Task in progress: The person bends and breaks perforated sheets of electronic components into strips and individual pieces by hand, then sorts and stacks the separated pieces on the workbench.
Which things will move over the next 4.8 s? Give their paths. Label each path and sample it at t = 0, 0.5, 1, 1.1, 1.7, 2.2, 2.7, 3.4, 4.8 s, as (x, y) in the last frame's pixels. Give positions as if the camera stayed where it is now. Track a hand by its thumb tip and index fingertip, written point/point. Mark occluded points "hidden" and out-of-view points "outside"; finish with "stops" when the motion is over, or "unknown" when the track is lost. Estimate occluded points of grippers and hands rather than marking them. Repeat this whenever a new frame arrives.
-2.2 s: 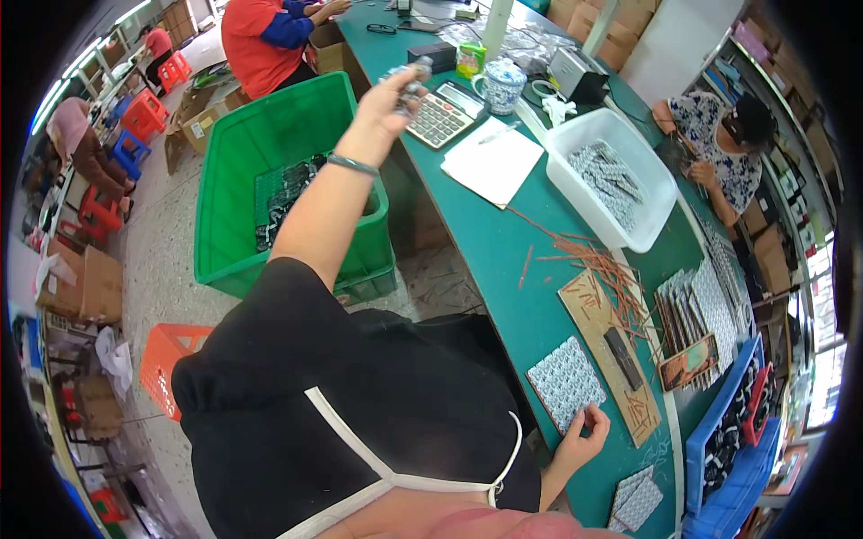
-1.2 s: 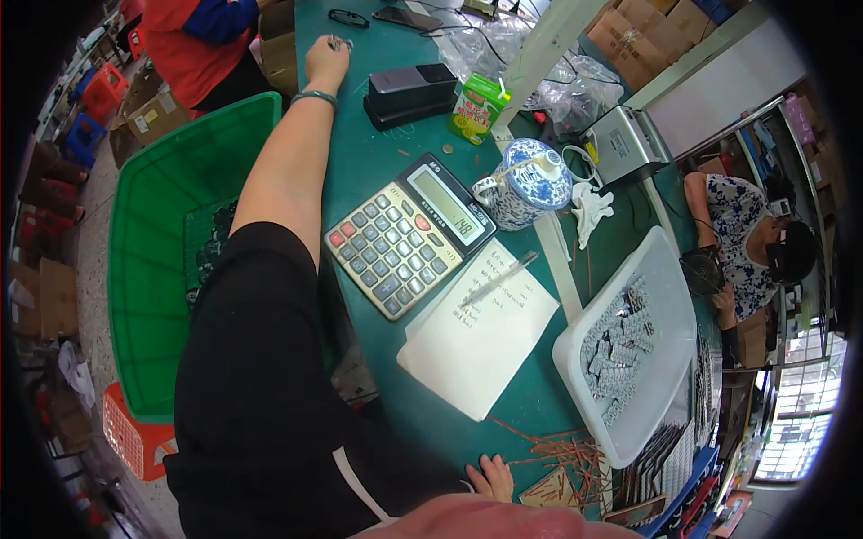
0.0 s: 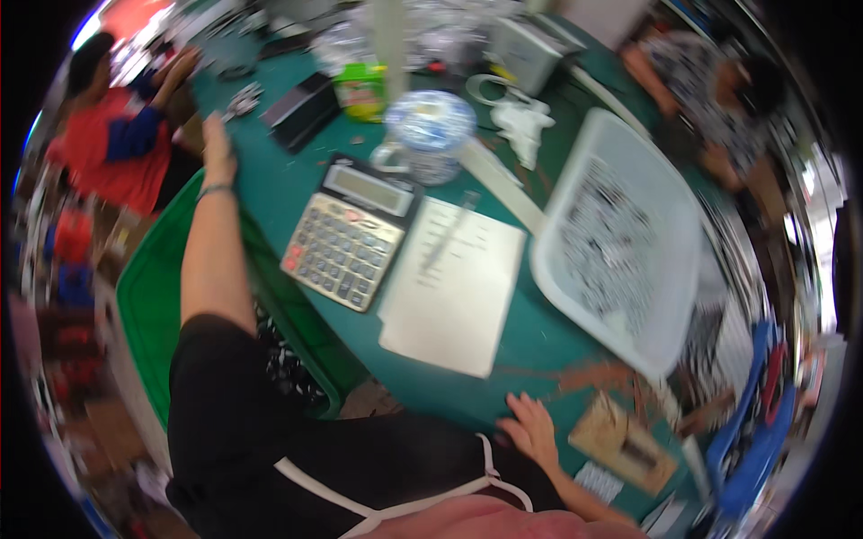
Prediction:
patterned circuit board sheet: (599, 481) (599, 481) (568, 485) (571, 486) (618, 486) (636, 462) (624, 444) (628, 429) (638, 488)
wooden board with metal slot bar: (623, 443) (623, 443) (623, 443) (623, 443) (631, 433) (588, 462) stops
left hand: (213, 113)/(223, 106) (203, 159)/(207, 150) (533, 514)/(575, 497) (537, 513)/(572, 499) (635, 447)/(659, 426) (601, 473)/(633, 440) (613, 449)/(622, 437) (616, 436)/(619, 427) (622, 489)/(645, 480)
right hand: (500, 437)/(503, 424) (528, 462)/(541, 442) (554, 515)/(595, 496) (564, 514)/(603, 496) (624, 521)/(641, 500) (642, 493)/(662, 479) (624, 475)/(638, 463) (625, 467)/(635, 452) (637, 516)/(669, 517)

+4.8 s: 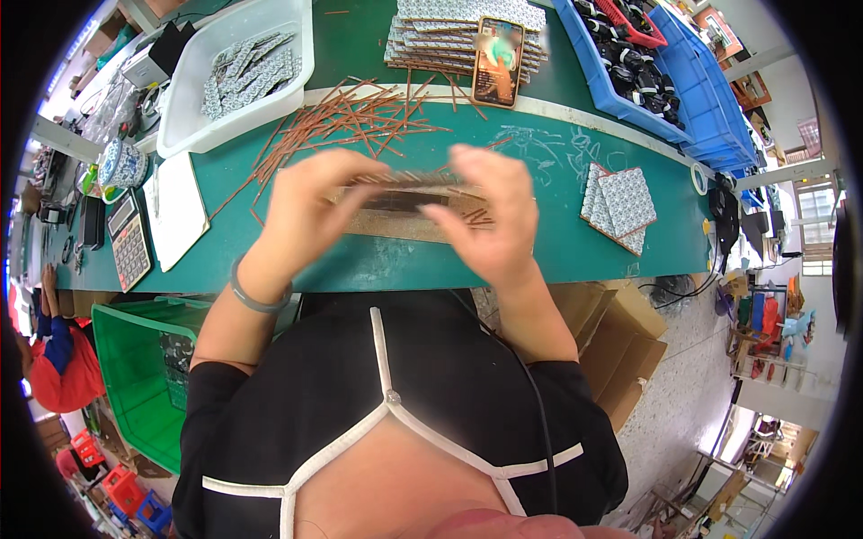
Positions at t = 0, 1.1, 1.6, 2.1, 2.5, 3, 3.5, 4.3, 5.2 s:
patterned circuit board sheet: (411, 179) (404, 168) (409, 133) (402, 97) (411, 185) (402, 178) (402, 183) (415, 254) (401, 184)
left hand: (364, 196)/(372, 162) (365, 179)/(369, 159) (373, 213)/(374, 178) (348, 147)/(351, 135) (363, 209)/(363, 175) (359, 220)/(359, 193) (355, 199)/(353, 190) (333, 223)/(349, 205) (348, 203)/(344, 195)
right hand: (431, 205)/(456, 162) (434, 198)/(440, 184) (433, 184)/(434, 175) (421, 148)/(422, 147) (440, 221)/(449, 204) (433, 205)/(434, 187) (444, 204)/(451, 191) (455, 236)/(455, 232) (445, 203)/(448, 185)

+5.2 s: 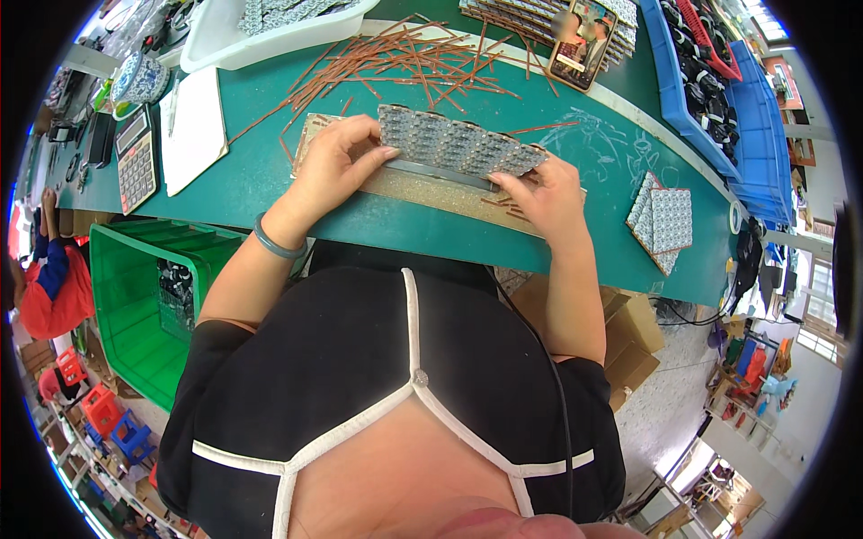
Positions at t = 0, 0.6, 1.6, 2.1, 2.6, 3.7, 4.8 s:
patterned circuit board sheet: (456, 144) (568, 140) (502, 180) (501, 183) (497, 181) (479, 157) (459, 178)
left hand: (392, 153)/(389, 142) (412, 164)/(416, 155) (421, 172)/(445, 152) (413, 172)/(436, 151) (406, 165)/(426, 146) (387, 143)/(407, 129) (356, 116)/(371, 158)
right hand: (498, 176)/(506, 157) (557, 187)/(580, 171) (583, 216)/(571, 184) (579, 225)/(563, 182) (576, 213)/(560, 174) (566, 185)/(549, 156) (503, 163)/(494, 131)

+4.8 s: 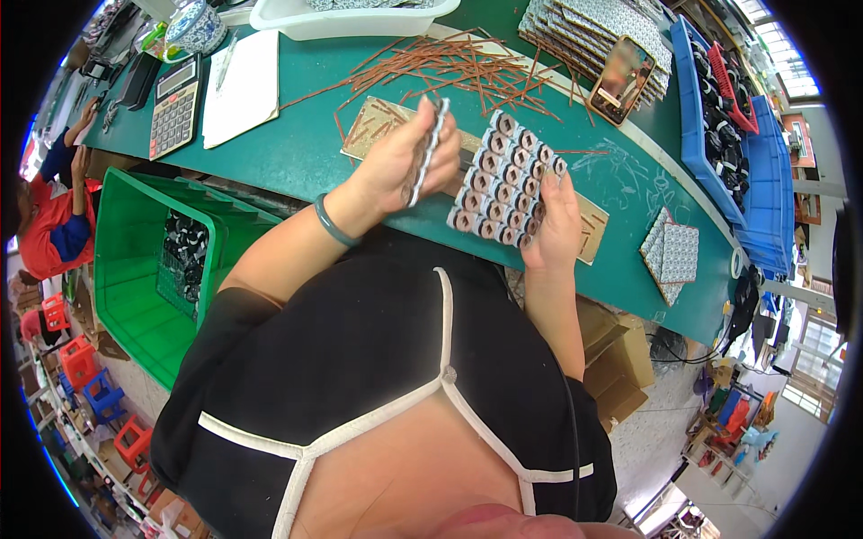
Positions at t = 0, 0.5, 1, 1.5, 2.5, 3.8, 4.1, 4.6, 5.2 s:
patterned circuit board sheet: (503, 182) (498, 191) (506, 183) (503, 185) (541, 228) (492, 196) (467, 193) (461, 195) (483, 224)
left hand: (427, 104)/(435, 145) (445, 114)/(459, 144) (462, 184)/(463, 155) (464, 187)/(460, 154) (540, 206)/(557, 183) (476, 141)/(491, 155) (476, 162)/(490, 163) (470, 154)/(485, 162) (435, 187)/(463, 132)
right hand: (546, 174)/(539, 146) (529, 170)/(522, 141) (537, 171)/(540, 152) (537, 173)/(537, 153) (541, 185)/(536, 195) (540, 168)/(517, 154) (525, 162)/(502, 164) (476, 186)/(485, 172) (489, 243)/(496, 202)

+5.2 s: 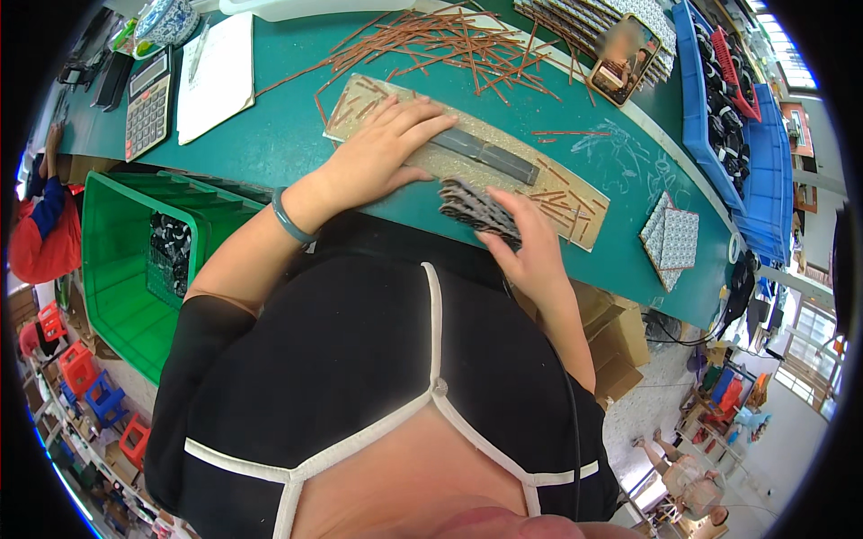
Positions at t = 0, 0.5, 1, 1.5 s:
patterned circuit board sheet: (479, 213) (450, 202) (454, 205) (468, 213)
left hand: (426, 173)/(455, 113) (428, 214)/(463, 166) (428, 212)/(462, 155) (452, 237)/(470, 186)
right hand: (485, 232)/(492, 189) (464, 236)/(472, 193) (479, 233)/(499, 202) (477, 231)/(499, 198)

